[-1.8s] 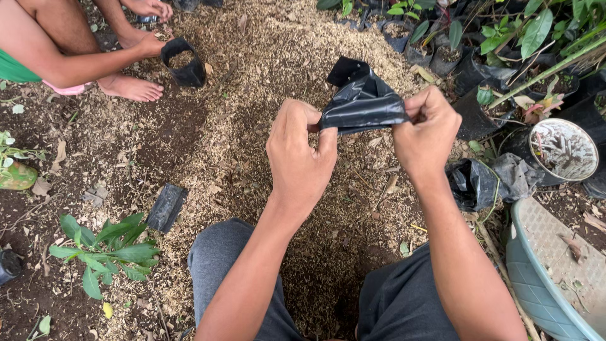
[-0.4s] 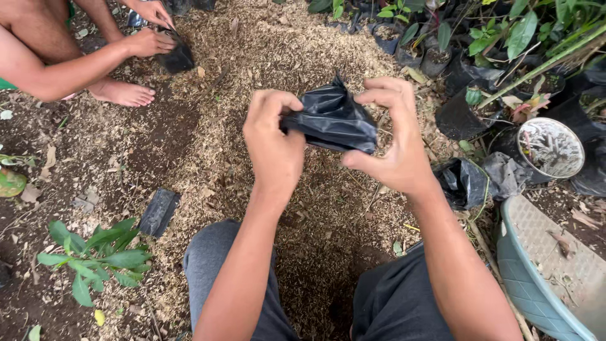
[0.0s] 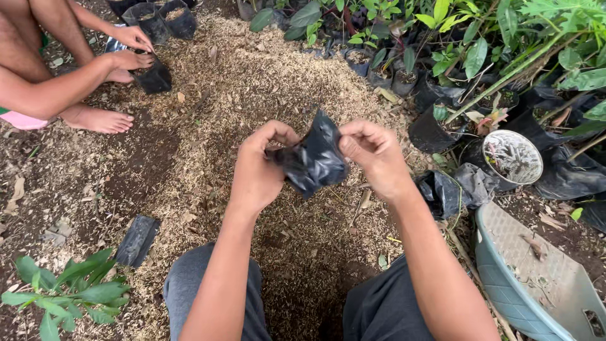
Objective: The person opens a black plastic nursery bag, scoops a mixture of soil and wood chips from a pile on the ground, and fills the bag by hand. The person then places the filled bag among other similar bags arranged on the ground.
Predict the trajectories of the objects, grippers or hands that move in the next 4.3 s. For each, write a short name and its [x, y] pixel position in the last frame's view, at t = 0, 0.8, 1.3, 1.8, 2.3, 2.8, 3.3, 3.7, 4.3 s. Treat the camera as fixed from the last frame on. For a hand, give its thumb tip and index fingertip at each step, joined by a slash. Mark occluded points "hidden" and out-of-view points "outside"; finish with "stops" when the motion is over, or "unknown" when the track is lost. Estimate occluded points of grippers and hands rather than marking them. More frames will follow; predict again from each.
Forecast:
black plastic nursery bag: [313, 158] [328, 119] [332, 104] [313, 121] [317, 218] [327, 181] [317, 159] [352, 155] [364, 98]
left hand: [290, 161]/[297, 145] [334, 175]/[315, 145] [312, 142]/[308, 137] [285, 128]/[287, 123] [320, 167]/[326, 176] [309, 149]/[304, 148] [285, 133]/[282, 125] [306, 139]/[294, 122] [319, 141]/[311, 140]
right hand: [337, 141]/[332, 140] [362, 116]/[365, 119] [373, 111]/[379, 116] [365, 131]/[364, 124] [340, 186]/[329, 169] [342, 142]/[363, 147] [355, 156]/[367, 134] [380, 123]/[393, 122] [382, 123]/[377, 119]

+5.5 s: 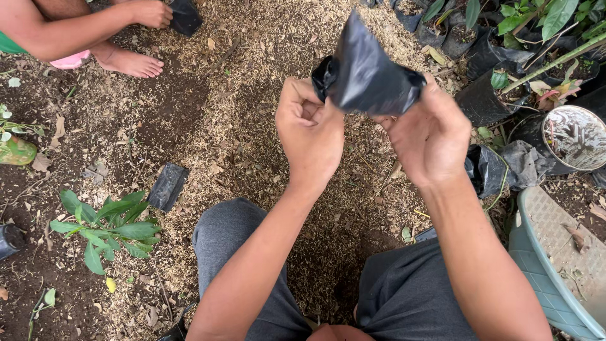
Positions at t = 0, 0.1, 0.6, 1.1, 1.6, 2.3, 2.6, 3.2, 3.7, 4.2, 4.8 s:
black plastic nursery bag: [367, 74] [358, 73] [382, 94] [365, 138] [367, 190] [390, 189] [405, 179] [366, 117] [369, 109] [355, 155] [347, 157]
left hand: [340, 90]/[321, 101] [331, 92]/[313, 99] [339, 94]/[326, 95] [343, 102]/[340, 80] [356, 137]/[364, 127] [355, 164]/[355, 176] [358, 163]/[368, 160] [366, 116]/[317, 97] [344, 109]/[335, 104] [345, 126]/[341, 124] [339, 126]/[335, 126]
right hand: [419, 86]/[395, 88] [409, 90]/[401, 98] [406, 77]/[412, 75] [427, 120]/[407, 89] [431, 132]/[418, 150] [437, 143]/[419, 165] [447, 124]/[426, 144] [406, 92]/[409, 108] [437, 77]/[420, 82] [382, 155]/[368, 136] [387, 160]/[383, 157]

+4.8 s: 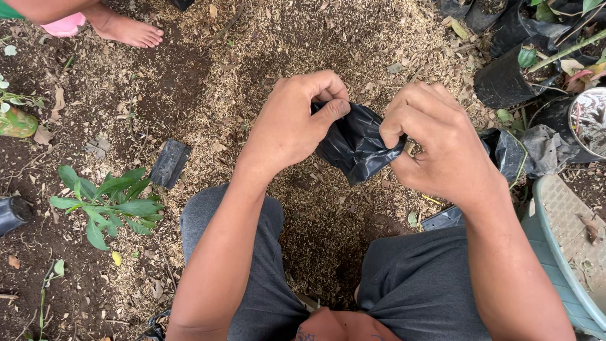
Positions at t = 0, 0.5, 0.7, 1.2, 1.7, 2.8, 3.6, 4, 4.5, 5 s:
black plastic nursery bag: [358, 140] [359, 137] [356, 140] [370, 116] [377, 68] [385, 66] [379, 126] [309, 157] [304, 168] [312, 177]
left hand: [350, 106]/[345, 105] [348, 103]/[345, 103] [343, 105]/[341, 106] [389, 120]/[353, 76] [321, 92]/[319, 75] [327, 102]/[342, 92] [354, 126]/[355, 120] [286, 162]/[290, 155] [296, 170]/[289, 171] [295, 177]/[297, 169]
right hand: [401, 145]/[398, 141] [399, 125]/[396, 123] [399, 120]/[385, 121] [403, 98]/[401, 92] [422, 71]/[442, 55] [438, 90]/[435, 97] [408, 129]/[414, 107] [340, 179]/[341, 162] [327, 248]/[319, 216] [334, 266]/[321, 260]

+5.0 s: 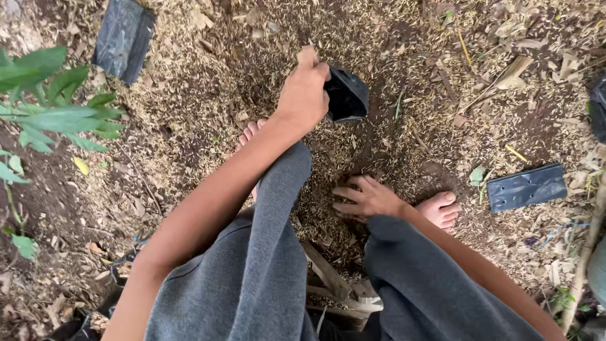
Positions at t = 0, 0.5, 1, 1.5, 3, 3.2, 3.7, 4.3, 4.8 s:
black plastic nursery bag: [345, 96] [362, 110] [364, 105] [364, 112] [346, 102] [347, 101] [332, 36] [346, 31] [352, 97]
left hand: [318, 91]/[325, 79] [330, 113]/[339, 97] [338, 121]/[345, 105] [342, 127]/[348, 100] [334, 113]/[329, 89] [335, 109]/[330, 87] [325, 70]/[316, 42] [333, 72]/[344, 65] [336, 108]/[339, 102]
right hand: [349, 212]/[334, 203] [368, 157]/[363, 143] [372, 134]/[374, 110] [376, 119]/[380, 106] [316, 170]/[311, 154] [315, 165]/[304, 147] [313, 162]/[304, 131] [335, 198]/[328, 186] [374, 118]/[366, 118]

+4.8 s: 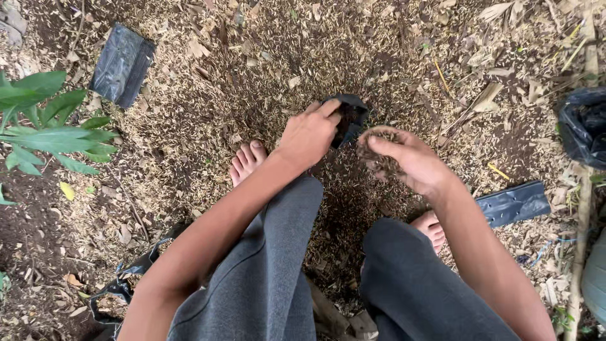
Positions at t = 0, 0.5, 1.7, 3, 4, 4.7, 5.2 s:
black plastic nursery bag: [347, 119] [336, 106] [333, 100] [349, 140] [347, 129] [344, 127] [327, 132]
left hand: [331, 130]/[334, 124] [319, 102]/[317, 88] [291, 79]/[282, 72] [342, 164]/[354, 163] [325, 157]/[339, 148] [330, 127]/[324, 120] [311, 146]/[308, 144]
right hand: [368, 139]/[361, 139] [358, 125]/[355, 98] [263, 182]/[248, 145] [329, 121]/[364, 100] [374, 154]/[351, 142] [394, 125]/[377, 110] [198, 49]/outside

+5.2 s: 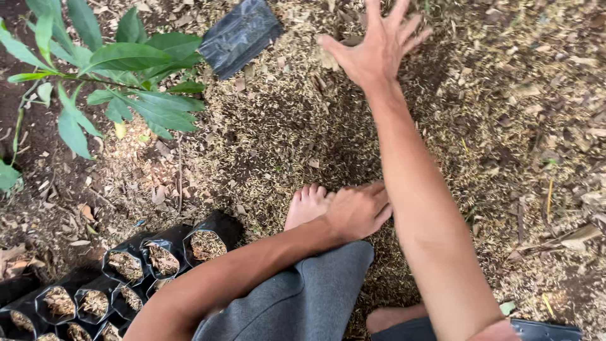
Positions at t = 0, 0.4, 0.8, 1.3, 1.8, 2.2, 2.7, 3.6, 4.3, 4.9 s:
black plastic nursery bag: [412, 200] [398, 197] [418, 198] [421, 198] [413, 195] [413, 195] [413, 195] [413, 193] [412, 197] [410, 197]
left hand: [389, 204]/[383, 199] [388, 205]/[383, 200] [397, 199]/[408, 192] [409, 184]/[423, 176] [473, 277]/[459, 220] [467, 252]/[455, 248] [449, 262]/[452, 255] [384, 220]/[392, 209] stops
right hand: [317, 51]/outside [339, 123]/[345, 88] [449, 151]/[451, 135] [496, 228]/[490, 213] [547, 234]/[535, 208] [565, 244]/[541, 221] outside/[574, 232] [448, 225]/[447, 204] [424, 244]/[438, 194] [443, 231]/[445, 194]

